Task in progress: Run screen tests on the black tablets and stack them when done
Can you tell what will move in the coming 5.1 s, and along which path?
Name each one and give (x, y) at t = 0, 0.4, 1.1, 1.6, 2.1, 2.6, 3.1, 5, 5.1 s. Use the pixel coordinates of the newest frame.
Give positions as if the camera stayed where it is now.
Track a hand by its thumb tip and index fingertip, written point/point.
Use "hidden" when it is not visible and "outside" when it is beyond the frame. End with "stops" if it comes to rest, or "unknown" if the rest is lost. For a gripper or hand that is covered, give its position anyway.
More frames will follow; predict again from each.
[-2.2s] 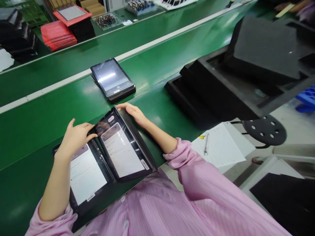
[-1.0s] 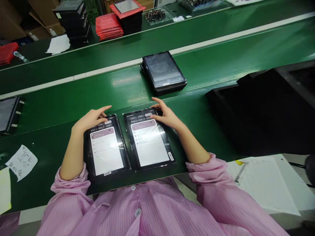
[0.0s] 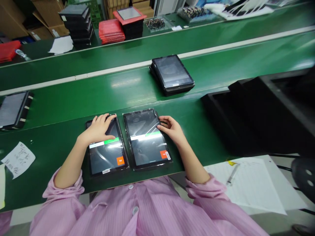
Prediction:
left hand: (116, 137)/(116, 116) (116, 137)/(120, 128) (116, 137)/(118, 124) (115, 136)/(110, 114) stops
right hand: (157, 126)/(159, 119) (157, 126)/(160, 122) (157, 126)/(158, 118) (154, 115)/(152, 109) (154, 114)/(153, 110) (164, 114)/(164, 109) (156, 115)/(153, 111) (166, 115)/(161, 108) (161, 133)/(153, 129)

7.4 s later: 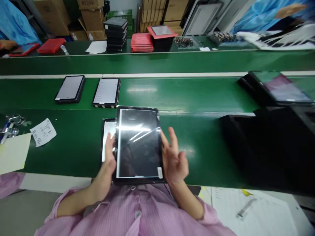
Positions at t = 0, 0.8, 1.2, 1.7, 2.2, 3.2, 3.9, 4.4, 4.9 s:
black tablet with protective film: (139, 144) (169, 113) (182, 100) (233, 83) stops
black tablet with protective film: (112, 146) (149, 128) (177, 113) (178, 94) (178, 94) hidden hidden hidden hidden
black tablet with white label: (70, 88) (70, 88) (70, 88) (70, 88) (85, 83) (109, 132) (115, 141) stops
black tablet with tape tabs: (106, 92) (106, 92) (106, 92) (106, 92) (129, 83) (155, 137) (154, 141) stops
right hand: (182, 150)/(168, 128) (165, 167)/(163, 172) (177, 125)/(173, 127) (143, 116)/(142, 113) (134, 98)/(134, 99) (171, 166)/(168, 170) (145, 153)/(141, 144) (173, 157)/(167, 148) (153, 155)/(152, 143)

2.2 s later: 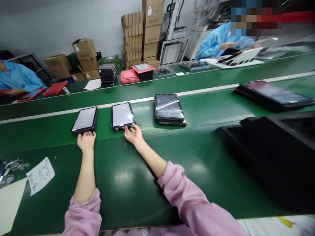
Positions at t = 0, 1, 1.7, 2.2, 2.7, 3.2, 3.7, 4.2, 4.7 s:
black tablet with white label: (85, 120) (110, 165) (116, 175) stops
black tablet with tape tabs: (123, 115) (157, 163) (158, 167) stops
left hand: (81, 132)/(86, 134) (109, 219)/(106, 216) (120, 159)/(122, 147) (117, 181)/(122, 170) (106, 195)/(107, 189) (105, 196)/(106, 196) (110, 185)/(110, 177) (115, 165)/(115, 165) (128, 160)/(128, 147)
right hand: (130, 124)/(131, 125) (183, 198)/(181, 203) (151, 185)/(145, 174) (181, 186)/(173, 174) (161, 186)/(156, 171) (164, 177)/(161, 173) (162, 174)/(158, 164) (166, 158)/(163, 156) (155, 146)/(151, 143)

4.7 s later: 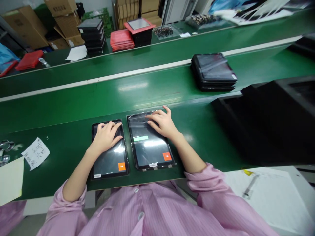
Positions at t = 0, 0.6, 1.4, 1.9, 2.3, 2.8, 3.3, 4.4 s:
left hand: (121, 135)/(121, 124) (115, 129)/(116, 127) (125, 112)/(124, 121) (125, 114)/(120, 121) (125, 116)/(124, 121) (128, 121)/(125, 127) (124, 122)/(124, 121) (112, 133)/(114, 120)
right hand: (148, 121)/(144, 118) (156, 117)/(152, 117) (161, 113)/(153, 117) (162, 111)/(154, 116) (159, 110)/(155, 113) (160, 110)/(154, 113) (168, 106)/(157, 109) (152, 131)/(155, 106)

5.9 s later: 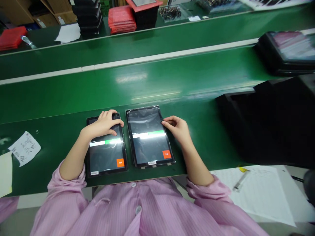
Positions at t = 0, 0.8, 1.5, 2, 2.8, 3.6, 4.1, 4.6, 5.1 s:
black tablet with white label: (106, 146) (106, 146) (106, 146) (106, 146) (107, 144) (107, 143) (107, 142) (106, 141) (110, 135)
left hand: (116, 133)/(122, 127) (117, 134)/(121, 124) (116, 134)/(121, 124) (117, 134)/(122, 123) (92, 131)/(95, 119) (91, 145)/(84, 119) (93, 165)/(83, 136) (105, 171)/(79, 156) (106, 162)/(84, 151)
right hand: (161, 122)/(163, 122) (161, 122)/(162, 117) (162, 122)/(162, 117) (162, 122)/(162, 117) (162, 122)/(162, 117) (160, 121)/(162, 116) (161, 121)/(161, 116) (162, 131)/(165, 118) (157, 156)/(168, 136)

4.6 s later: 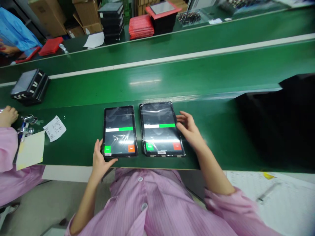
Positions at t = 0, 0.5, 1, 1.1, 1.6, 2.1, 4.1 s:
black tablet with white label: (120, 131) (123, 127) (126, 118) (124, 119) (124, 119) (122, 122) (122, 122)
black tablet with tape tabs: (161, 128) (162, 127) (158, 118) (157, 115) (156, 116) (158, 118) (159, 119)
left hand: (116, 157)/(96, 139) (118, 150)/(100, 136) (120, 140)/(108, 131) (118, 139)/(110, 132) (121, 124)/(116, 114) (131, 99)/(133, 94) (86, 97)/(97, 97)
right hand: (175, 125)/(179, 114) (168, 149)/(181, 130) unknown

